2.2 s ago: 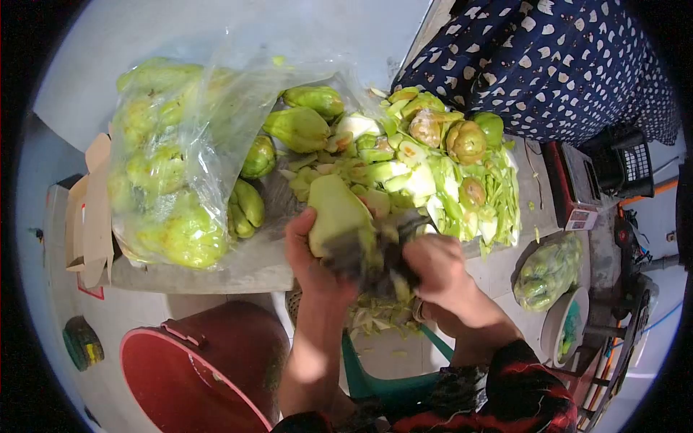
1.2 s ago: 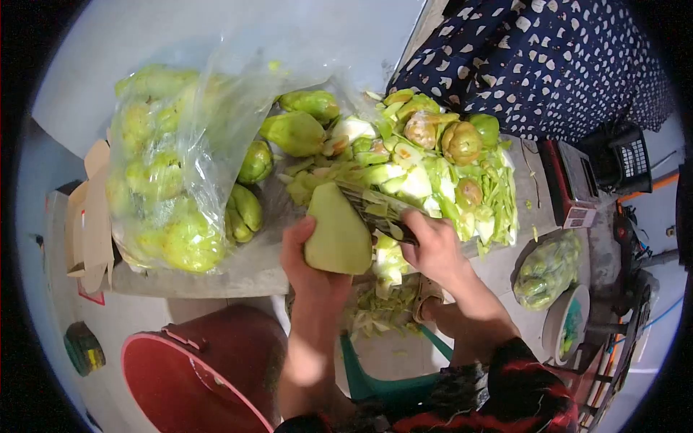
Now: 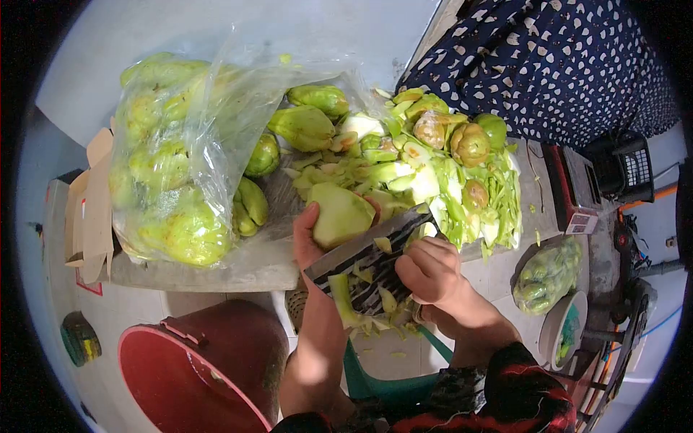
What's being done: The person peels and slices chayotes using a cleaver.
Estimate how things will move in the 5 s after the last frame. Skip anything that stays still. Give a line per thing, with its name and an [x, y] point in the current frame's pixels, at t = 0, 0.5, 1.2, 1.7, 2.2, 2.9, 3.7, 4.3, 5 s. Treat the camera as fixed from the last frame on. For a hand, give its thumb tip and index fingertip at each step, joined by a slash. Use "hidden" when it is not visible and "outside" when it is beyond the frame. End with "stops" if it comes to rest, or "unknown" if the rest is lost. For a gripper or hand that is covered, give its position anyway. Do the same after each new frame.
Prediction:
steel cleaver: [366, 271] [377, 267] [388, 214] [393, 223] [382, 236] [385, 230] [397, 208] [388, 228] [393, 202]
peeled chayote: [340, 216] [345, 213] [351, 225] [338, 214] [339, 214] [347, 229] [344, 226] [339, 216] [353, 230]
left hand: [307, 205]/[341, 190] [321, 209]/[355, 190] [330, 221]/[349, 190] [313, 204]/[339, 185] [309, 202]/[339, 183] [317, 212]/[353, 198] [312, 210]/[356, 197] [304, 199]/[344, 179] [323, 217]/[356, 197]
right hand: [401, 264]/[406, 267] [410, 277]/[412, 257] [416, 247]/[417, 225] [420, 246]/[420, 231] [408, 264]/[411, 250] [411, 254]/[411, 230] [421, 244]/[421, 221] [412, 252]/[417, 230] [418, 238]/[423, 220]

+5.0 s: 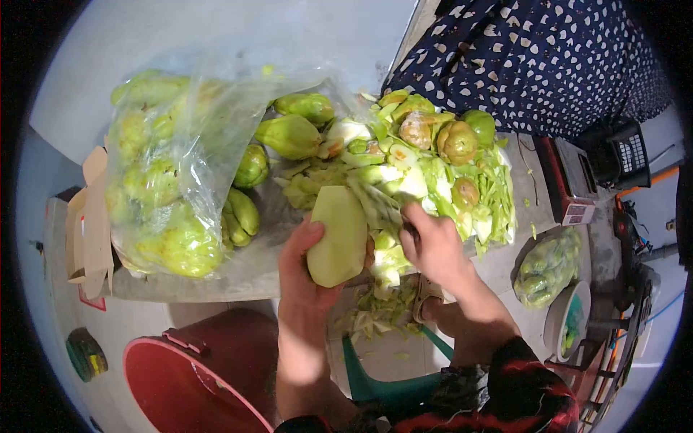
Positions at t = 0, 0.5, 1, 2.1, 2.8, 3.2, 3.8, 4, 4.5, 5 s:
steel cleaver: [379, 206] [374, 218] [366, 272] [409, 197] [370, 266] [344, 282] [345, 295] [349, 279] [361, 255] [375, 234]
peeled chayote: [337, 236] [331, 232] [343, 224] [322, 221] [317, 227] [319, 232] [319, 241] [324, 241] [337, 245] [342, 254]
left hand: [306, 225]/[339, 204] [299, 216]/[336, 196] [320, 224]/[346, 196] [286, 207]/[311, 192] [281, 215]/[304, 201] [286, 208]/[310, 201] [288, 219]/[300, 204] [294, 220]/[303, 205] [303, 219]/[313, 209] [339, 253]/[336, 221]
right hand: [405, 240]/[409, 222] [402, 251]/[399, 230] [406, 279]/[404, 260] [411, 225]/[424, 230] [369, 287]/[373, 275] [359, 302]/[377, 286] [360, 315]/[372, 294] [366, 309]/[372, 285] [366, 274]/[367, 263] [376, 290]/[367, 241]

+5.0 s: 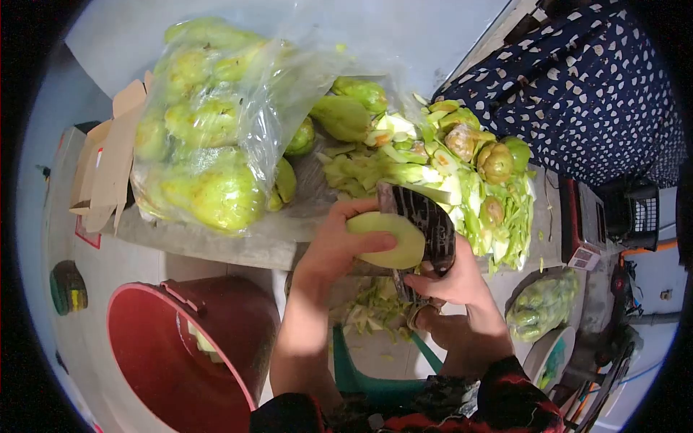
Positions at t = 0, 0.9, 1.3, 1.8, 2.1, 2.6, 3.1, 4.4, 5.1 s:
steel cleaver: [420, 227] [422, 222] [420, 222] [412, 226] [409, 226] [415, 218] [467, 192] [410, 229] [410, 226]
peeled chayote: [386, 239] [403, 235] [406, 229] [407, 234] [405, 230] [373, 208] [363, 197] [350, 205] [364, 209]
peeled chayote half: hidden hidden hidden hidden hidden [422, 215] [466, 174] [368, 140] [368, 140]
left hand: [387, 236]/[383, 207] [406, 233]/[405, 212] [407, 220]/[400, 196] [412, 229]/[404, 204] [412, 221]/[404, 204] [349, 189]/[377, 180] [325, 187]/[354, 172] [325, 181]/[350, 168] [333, 186]/[358, 172]
right hand: [409, 281]/[412, 232] [409, 281]/[410, 240] [395, 270]/[405, 227] [394, 278]/[400, 237] [389, 273]/[397, 235] [407, 249]/[411, 238] [474, 183]/[470, 202] [425, 235]/[427, 244] [419, 234]/[419, 238]

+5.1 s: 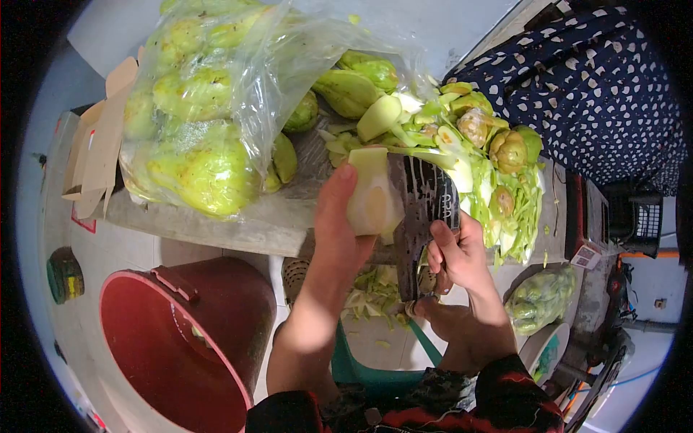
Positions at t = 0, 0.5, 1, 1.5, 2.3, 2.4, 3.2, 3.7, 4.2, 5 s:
steel cleaver: [422, 214] [430, 212] [429, 213] [426, 212] [458, 189] [445, 201] [384, 246] [382, 243] [387, 215] [460, 180]
peeled chayote: [374, 194] [364, 189] [382, 199] [387, 201] [361, 187] [347, 180] [344, 196] [363, 197] [379, 198] [366, 190]
left hand: [340, 166]/[368, 151] [331, 161]/[365, 147] [344, 172]/[375, 157] [360, 170]/[392, 156] [327, 164]/[348, 154] [301, 163]/[335, 145] [285, 195]/[338, 160] [300, 202]/[359, 166] [358, 193]/[376, 164] [320, 167]/[367, 150]
right hand: [432, 223]/[431, 228] [445, 222]/[441, 223] [437, 225]/[434, 223] [432, 228]/[432, 231] [467, 210]/[463, 209] [449, 229]/[454, 228] [405, 285]/[408, 268] [405, 274]/[410, 272] [409, 259]/[416, 253] [457, 207]/[463, 213]

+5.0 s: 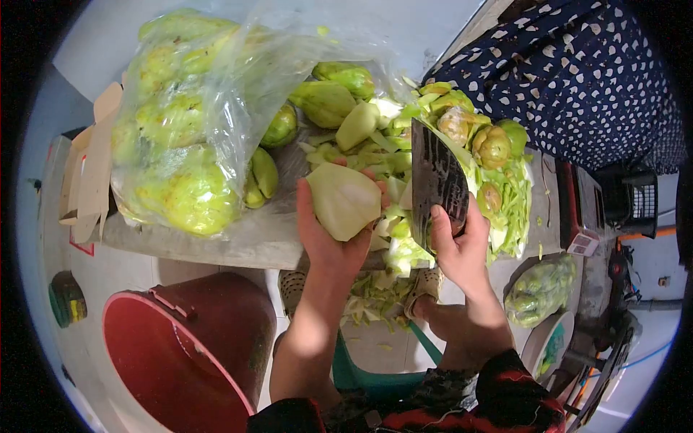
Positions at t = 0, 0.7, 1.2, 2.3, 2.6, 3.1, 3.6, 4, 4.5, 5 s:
steel cleaver: [437, 182] [509, 152] [573, 171] [561, 162] [556, 158] [437, 195] [404, 221] [416, 225] stops
peeled chayote: [343, 200] [312, 222] hidden hidden hidden hidden hidden hidden hidden hidden
peeled chayote half: [357, 126] [357, 126] [357, 126] [367, 120] [392, 105] [374, 177] [350, 206] [362, 205] [366, 207] [385, 213]
left hand: [297, 181]/[342, 161] [321, 251]/[309, 178] [221, 381]/[210, 365] [370, 130]/[370, 112] [370, 85]/[392, 88] [345, 164]/[374, 148] [355, 206]/[342, 182] [338, 179]/[356, 175] [343, 181]/[363, 177] [359, 189]/[380, 187]
right hand: [436, 209]/[444, 214] [497, 180]/[505, 184] [569, 182]/[572, 183] [553, 178]/[557, 180] [549, 176]/[553, 178] [457, 202]/[456, 211] [417, 227]/[415, 228] [426, 233]/[424, 232] [426, 236]/[428, 240] [426, 235]/[424, 239]

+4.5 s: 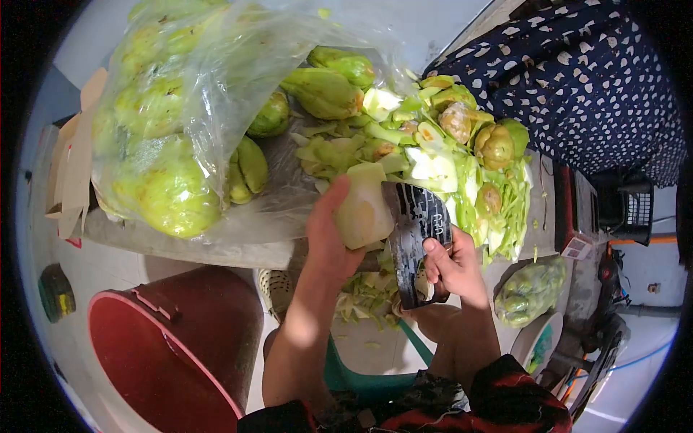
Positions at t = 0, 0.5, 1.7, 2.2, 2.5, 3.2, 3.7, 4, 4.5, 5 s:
steel cleaver: [417, 233] [419, 227] [369, 270] [373, 272] [370, 267] [369, 245] [365, 232] [377, 226] [395, 219] [440, 187]
peeled chayote half: [363, 207] [383, 214] [323, 204] [325, 205] [328, 208] [353, 209] [359, 203] [356, 195] [361, 189] [341, 188]
left hand: [338, 178]/[361, 174] [356, 188]/[378, 186] [275, 194]/[315, 165] [275, 196]/[319, 171] [273, 199]/[321, 173] [303, 200]/[345, 177] [319, 197]/[354, 169] [344, 195]/[354, 158] [370, 222]/[356, 150] [310, 190]/[345, 145]
right hand: [426, 240]/[427, 244] [426, 239]/[423, 243] [386, 306]/[389, 295] [391, 310]/[394, 294] [388, 302]/[390, 286] [387, 289]/[391, 278] [381, 282]/[389, 274] [386, 274]/[396, 266] [406, 254]/[410, 241] [443, 212]/[441, 207]

